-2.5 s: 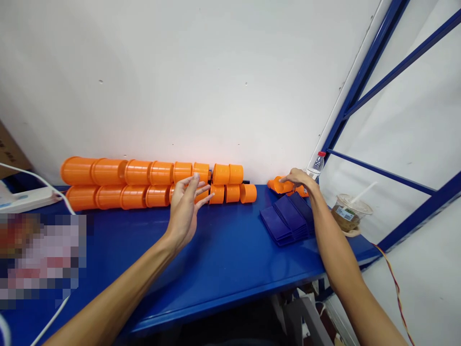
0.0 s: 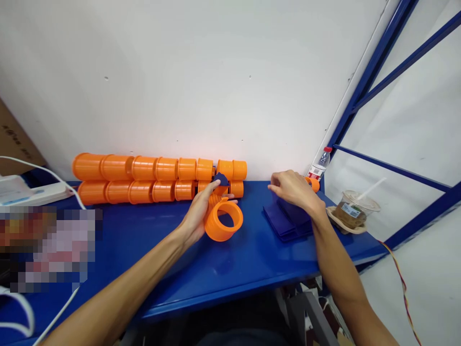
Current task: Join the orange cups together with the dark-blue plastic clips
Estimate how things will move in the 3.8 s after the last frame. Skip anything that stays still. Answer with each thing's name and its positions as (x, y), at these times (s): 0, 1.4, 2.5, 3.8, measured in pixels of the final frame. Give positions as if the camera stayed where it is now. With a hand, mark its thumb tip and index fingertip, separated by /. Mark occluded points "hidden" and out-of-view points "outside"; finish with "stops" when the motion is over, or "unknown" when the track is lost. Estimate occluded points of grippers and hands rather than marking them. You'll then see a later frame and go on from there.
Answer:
dark-blue plastic clip: hidden (244, 193) (235, 195) (233, 194)
left hand: (221, 181)/(226, 187) (224, 186)/(229, 191) (232, 189)/(225, 189) (234, 187)/(223, 188)
right hand: (271, 184)/(271, 187) (245, 193)/(242, 191) (240, 199)/(236, 198) (237, 198)/(235, 198)

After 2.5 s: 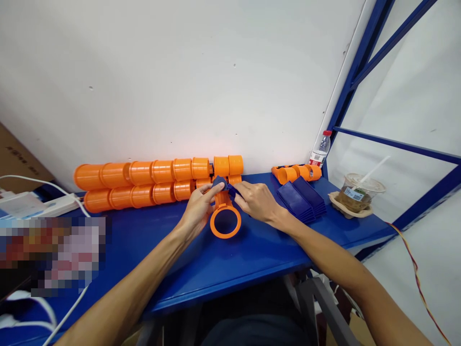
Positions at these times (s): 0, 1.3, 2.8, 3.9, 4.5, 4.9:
orange ring-shaped cup piece: (225, 216) (216, 217) (263, 166) (262, 176) (267, 176) (267, 176)
left hand: (227, 184)/(222, 185) (227, 182)/(218, 184) (187, 165)/(194, 174) (192, 166)/(199, 175) stops
right hand: (237, 194)/(235, 192) (234, 193)/(232, 193) (270, 163)/(278, 166) (266, 175)/(270, 170) (274, 164)/(279, 161) (274, 163)/(273, 155)

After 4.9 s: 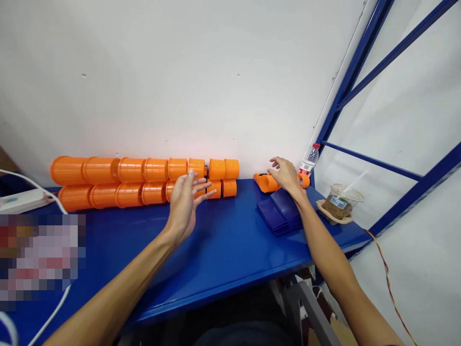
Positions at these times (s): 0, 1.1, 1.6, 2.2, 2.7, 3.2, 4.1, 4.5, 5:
orange ring-shaped cup piece: (232, 169) (217, 205) (218, 219) (218, 222) (223, 220) (225, 222) (219, 213) (210, 198) (284, 143)
dark-blue plastic clip: hidden hidden (286, 204) (277, 185) (241, 192) (237, 194) (224, 189) (208, 178) (266, 156)
left hand: (194, 168)/(198, 176) (209, 178)/(222, 185) (213, 184)/(227, 193) (218, 186)/(224, 194) (218, 188)/(221, 191) (221, 188)/(223, 189) (216, 179)/(210, 183) (186, 171)/(195, 174) (195, 171)/(205, 176)
right hand: (269, 170)/(268, 162) (230, 211)/(211, 205) (277, 180)/(277, 181) (277, 178)/(273, 179) (239, 190)/(238, 192) (238, 194)/(236, 198) (223, 200)/(221, 188) (226, 210)/(209, 196) (272, 156)/(277, 151)

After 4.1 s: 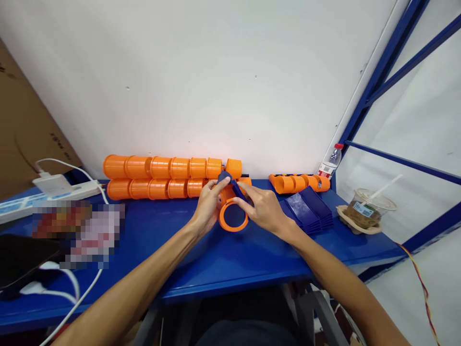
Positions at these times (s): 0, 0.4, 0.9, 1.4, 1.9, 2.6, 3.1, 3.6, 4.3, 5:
orange ring-shaped cup piece: (233, 210) (225, 196) (288, 147) (315, 165) (317, 166) stops
orange ring-shaped cup piece: (234, 168) (234, 168) (234, 168) (234, 168) (234, 168) (234, 168) (234, 169) (231, 204) (234, 220) (229, 212)
dark-blue plastic clip: (238, 188) (223, 177) (281, 157) hidden hidden hidden hidden hidden hidden hidden
dark-blue plastic clip: (301, 209) (301, 209) (301, 209) (301, 209) (301, 209) (301, 209) hidden hidden (297, 209) (249, 186)
left hand: (231, 179)/(225, 181) (205, 169)/(212, 173) (212, 170)/(221, 175) (221, 175)/(227, 180) (224, 175)/(228, 181) (213, 172)/(219, 177) (213, 175)/(216, 179) (221, 173)/(234, 183) (235, 186)/(240, 193) (226, 179)/(232, 184)
right hand: (237, 199)/(235, 187) (239, 208)/(224, 194) (287, 156)/(293, 152) (318, 158)/(330, 160) (320, 160)/(329, 164) (305, 154)/(311, 149) (237, 179)/(230, 159) (247, 205)/(221, 198) (290, 208)/(293, 209) (251, 179)/(252, 180)

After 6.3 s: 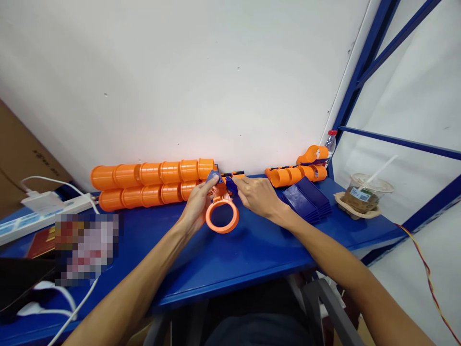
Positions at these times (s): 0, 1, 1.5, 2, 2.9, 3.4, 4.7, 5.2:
orange ring-shaped cup piece: (222, 211) (217, 212) (206, 201) (217, 182) (299, 155) stops
orange ring-shaped cup piece: (238, 178) (238, 178) (238, 178) (238, 178) (238, 178) (238, 178) (219, 223) (225, 217)
dark-blue plastic clip: (231, 186) (227, 187) (209, 179) (216, 167) hidden hidden hidden hidden
left hand: (221, 176)/(223, 181) (223, 178)/(218, 183) (200, 166)/(200, 175) (190, 167)/(202, 172) (209, 173)/(214, 178) (209, 173)/(213, 178) (223, 180)/(225, 184) (221, 179)/(230, 185)
right hand: (240, 188)/(232, 182) (237, 191)/(227, 182) (218, 215)/(213, 193) (235, 192)/(228, 176) (302, 148)/(313, 150) (307, 147)/(313, 149) (226, 229)/(211, 227) (291, 204)/(294, 207)

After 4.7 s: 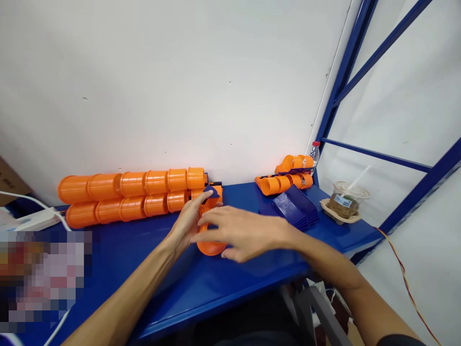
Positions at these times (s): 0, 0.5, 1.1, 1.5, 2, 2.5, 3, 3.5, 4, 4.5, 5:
orange ring-shaped cup piece: (211, 235) (217, 228) (217, 227) (217, 227) (217, 231) (220, 228) (221, 230) (221, 231) (220, 228) (218, 230) (204, 215)
dark-blue plastic clip: (288, 207) (289, 215) (289, 217) (273, 211) (254, 211) (239, 202) (232, 203) (229, 203) (228, 202) (225, 202) (204, 194)
dark-blue plastic clip: hidden (273, 219) (273, 219) (266, 221) (267, 233) (267, 233) (267, 233) (267, 233) hidden hidden hidden
left hand: (215, 189)/(216, 194) (212, 189)/(221, 194) (211, 188)/(220, 192) (211, 188)/(220, 193) (216, 194)/(222, 201) (215, 192)/(220, 197) (223, 194)/(223, 197) (225, 194)/(222, 197) (224, 191)/(220, 196) (224, 192)/(218, 197) (193, 177)/(193, 185)
right hand: (217, 241)/(202, 240) (281, 211)/(284, 215) (279, 209)/(282, 213) (270, 211)/(272, 215) (255, 197)/(254, 199) (241, 199)/(235, 194) (233, 201)/(229, 200) (234, 202)/(228, 201) (233, 202)/(227, 200) (232, 203)/(225, 200) (214, 229)/(206, 209)

